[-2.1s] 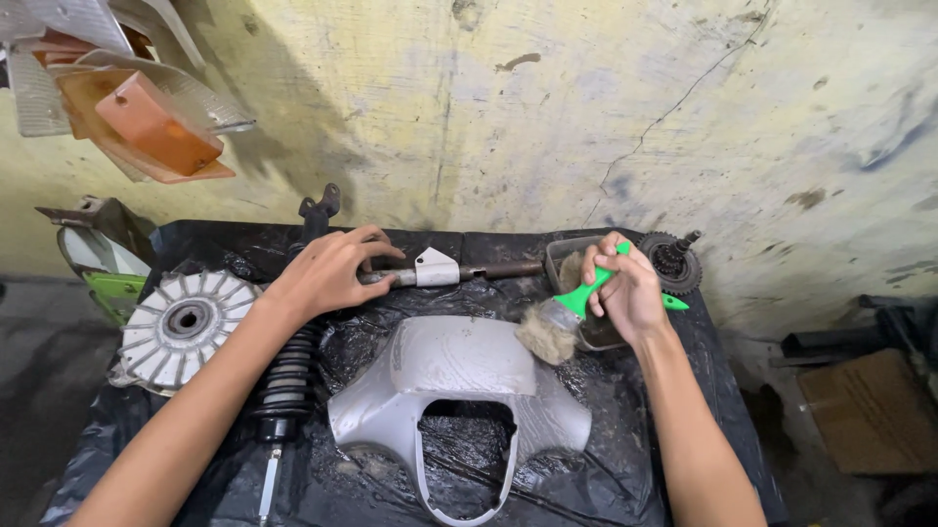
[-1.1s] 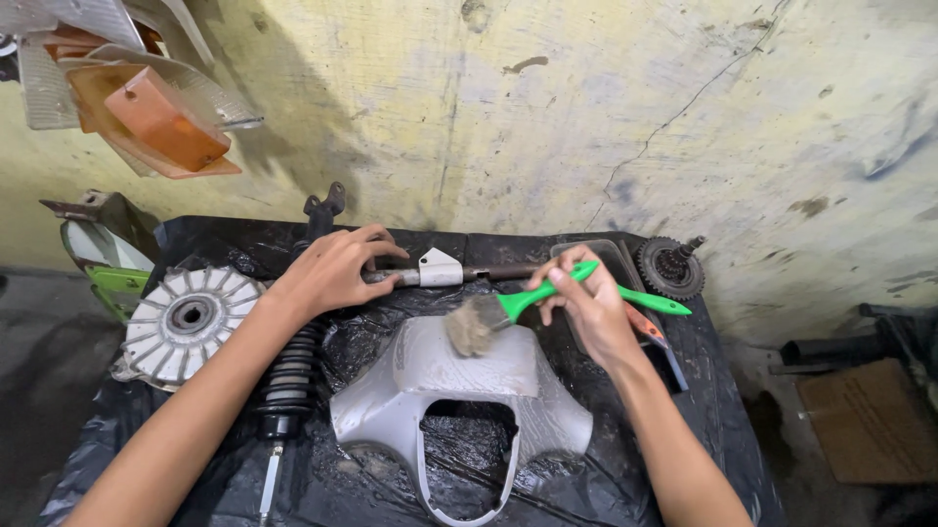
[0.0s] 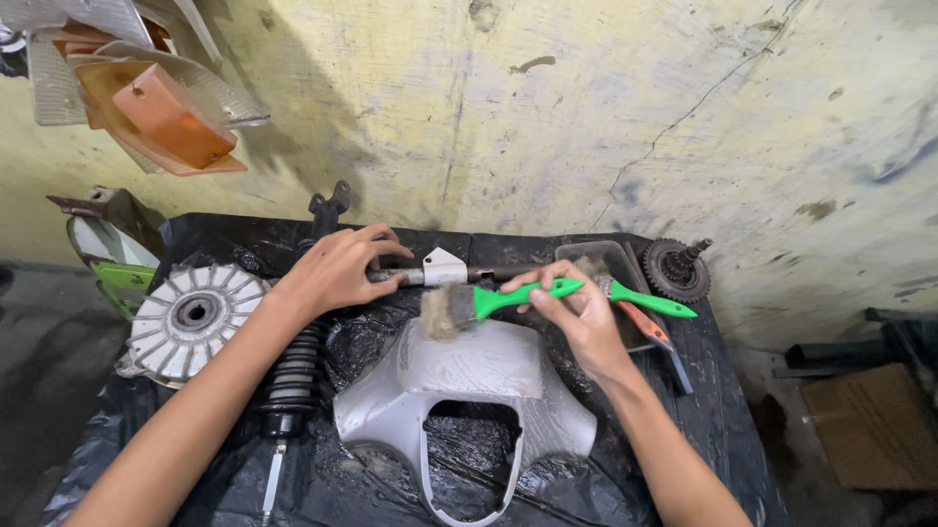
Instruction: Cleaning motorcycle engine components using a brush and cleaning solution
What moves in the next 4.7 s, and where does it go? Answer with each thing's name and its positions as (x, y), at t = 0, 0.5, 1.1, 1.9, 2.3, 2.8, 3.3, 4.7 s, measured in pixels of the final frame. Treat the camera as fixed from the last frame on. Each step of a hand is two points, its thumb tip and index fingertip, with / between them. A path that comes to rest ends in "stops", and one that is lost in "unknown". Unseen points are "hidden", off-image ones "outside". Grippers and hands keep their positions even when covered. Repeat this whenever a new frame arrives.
wide green-handled paintbrush: (492, 302) (569, 297) (471, 311) (548, 316) (509, 338) (575, 321) (515, 338) (440, 357)
right hand: (532, 293)/(543, 291) (606, 266)/(623, 265) (508, 311)/(521, 306) (587, 282)/(602, 278) (552, 310)/(567, 304) (596, 281)/(611, 271) (551, 306)/(569, 296) (458, 341)/(474, 332)

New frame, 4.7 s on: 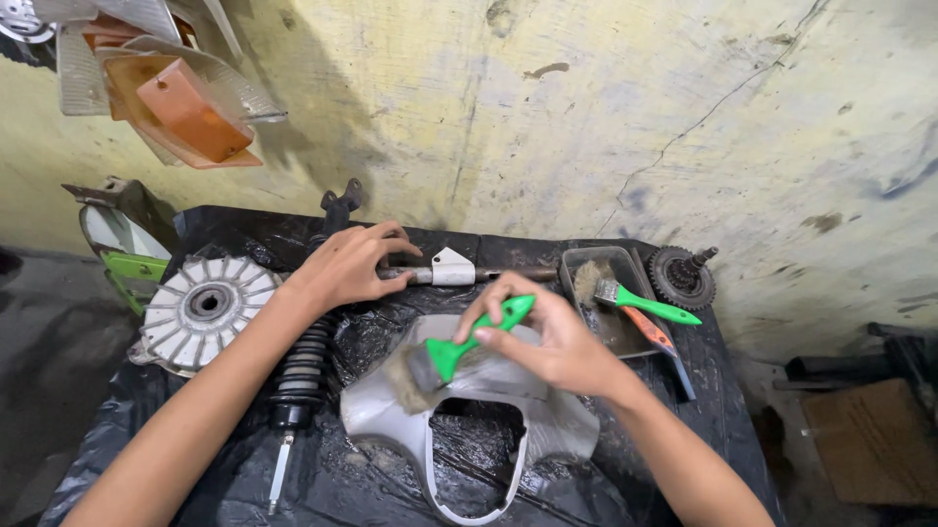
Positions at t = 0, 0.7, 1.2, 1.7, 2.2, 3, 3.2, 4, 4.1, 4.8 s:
wide green-handled paintbrush: (451, 353) (622, 358) (484, 328) (409, 337) (602, 338) (385, 348) (376, 345) (595, 342) (640, 365) (696, 446)
silver motorcycle handlebar cover: (473, 389) (473, 389) (473, 389) (473, 389) (473, 389) (473, 389) (473, 389) (508, 395) stops
right hand: (470, 338)/(486, 329) (663, 347)/(676, 352) (512, 314)/(532, 312) (413, 329)/(433, 315) (639, 324)/(656, 324) (392, 335)/(411, 322) (382, 325)/(399, 314) (631, 333)/(652, 340) (686, 357)/(705, 367) (742, 445)/(760, 452)

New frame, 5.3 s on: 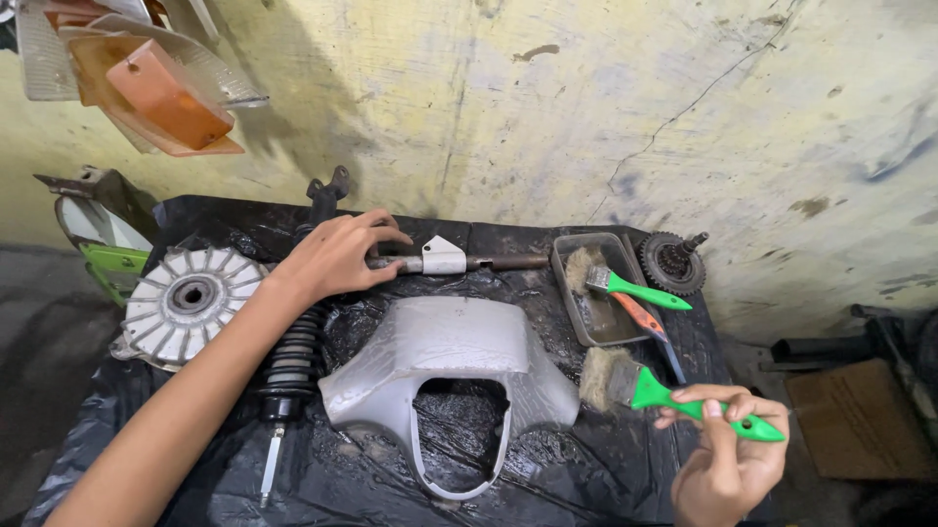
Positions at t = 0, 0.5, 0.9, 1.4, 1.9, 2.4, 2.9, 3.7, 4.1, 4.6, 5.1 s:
wide green-handled paintbrush: (667, 397) (460, 340) (544, 289) (452, 297) (541, 275) (426, 334) (542, 288) (352, 394) (439, 374) (403, 377) (343, 384)
right hand: (710, 405)/(732, 417) (490, 332)/(504, 330) (572, 242)/(583, 242) (479, 292)/(496, 283) (569, 247)/(587, 246) (457, 329)/(474, 317) (575, 257)/(592, 252) (362, 375)/(371, 364) (461, 347)/(472, 342) (417, 351)/(431, 349) (347, 368)/(352, 358)

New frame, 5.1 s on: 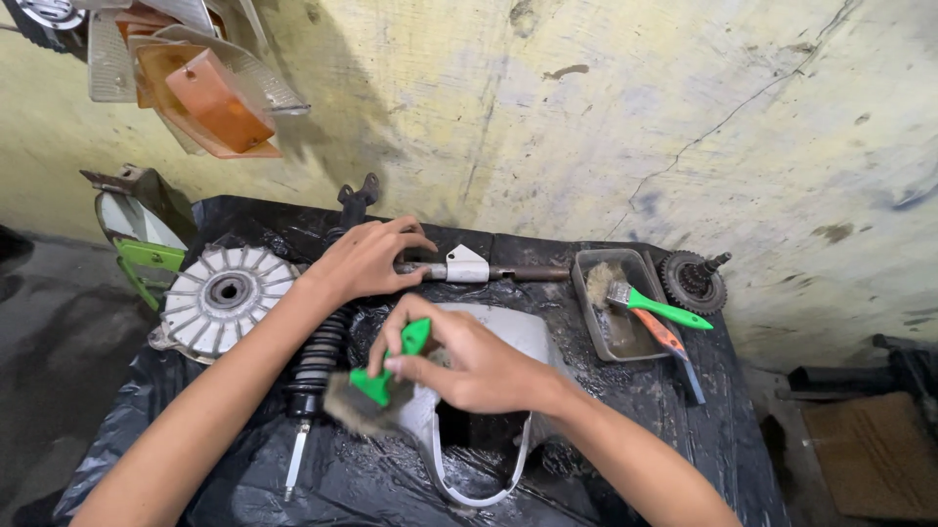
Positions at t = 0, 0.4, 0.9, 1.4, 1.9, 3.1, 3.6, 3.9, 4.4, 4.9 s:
wide green-handled paintbrush: (377, 381) (464, 295) (389, 345) (458, 298) (370, 381) (349, 379) (350, 390) (349, 391) (350, 369) (414, 326)
right hand: (381, 365)/(386, 355) (476, 263)/(488, 257) (396, 332)/(410, 319) (470, 289)/(488, 286) (357, 401)/(375, 388) (330, 396)/(350, 397) (329, 409)/(348, 400) (325, 419)/(345, 403) (337, 394)/(353, 382) (419, 328)/(433, 328)

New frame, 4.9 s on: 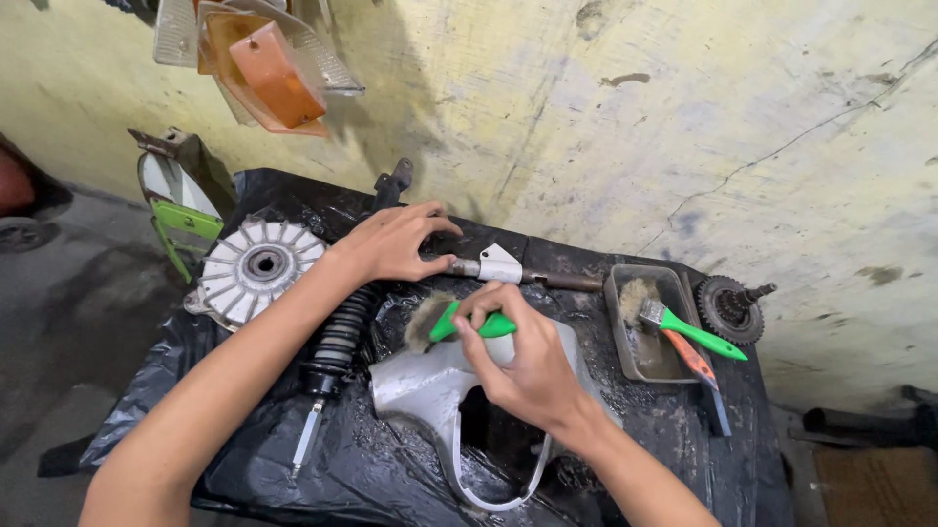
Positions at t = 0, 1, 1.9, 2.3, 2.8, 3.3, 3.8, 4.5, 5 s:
wide green-handled paintbrush: (454, 322) (443, 321) (471, 314) (583, 403) (512, 352) (478, 307) (506, 264) (592, 266) (589, 276)
right hand: (459, 324)/(473, 326) (461, 315)/(479, 314) (480, 329)/(491, 331) (617, 385)/(643, 403) (546, 335)/(556, 328) (492, 267)/(503, 245) (527, 236)/(542, 217) (615, 226)/(631, 210) (608, 227)/(623, 218)

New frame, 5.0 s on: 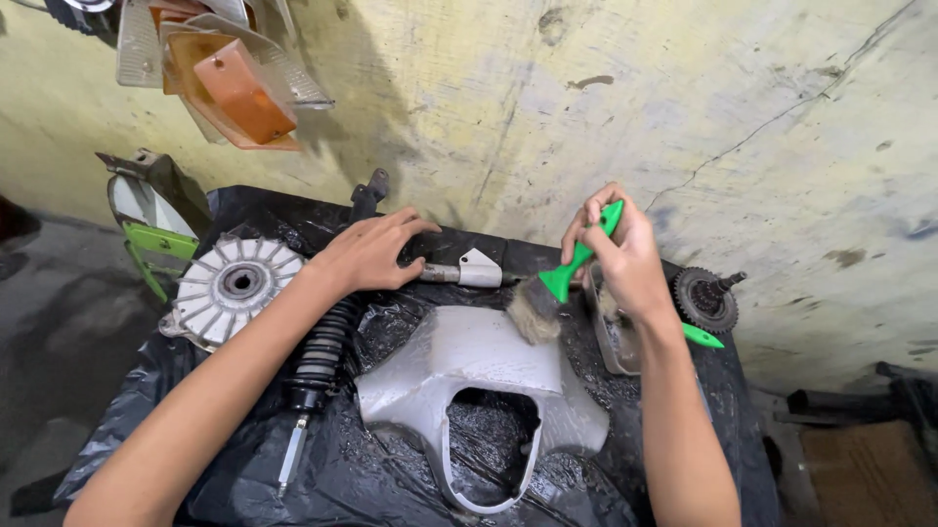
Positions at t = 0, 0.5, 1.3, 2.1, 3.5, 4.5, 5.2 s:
wide green-handled paintbrush: (563, 275) (530, 277) (596, 320) (613, 334) (605, 400) (612, 313) (617, 321)
right hand: (578, 226)/(591, 217) (556, 238)/(572, 228) (640, 281)/(654, 277) (641, 292)/(652, 278) (616, 356)/(615, 341) (655, 277)/(659, 269) (650, 282)/(655, 271)

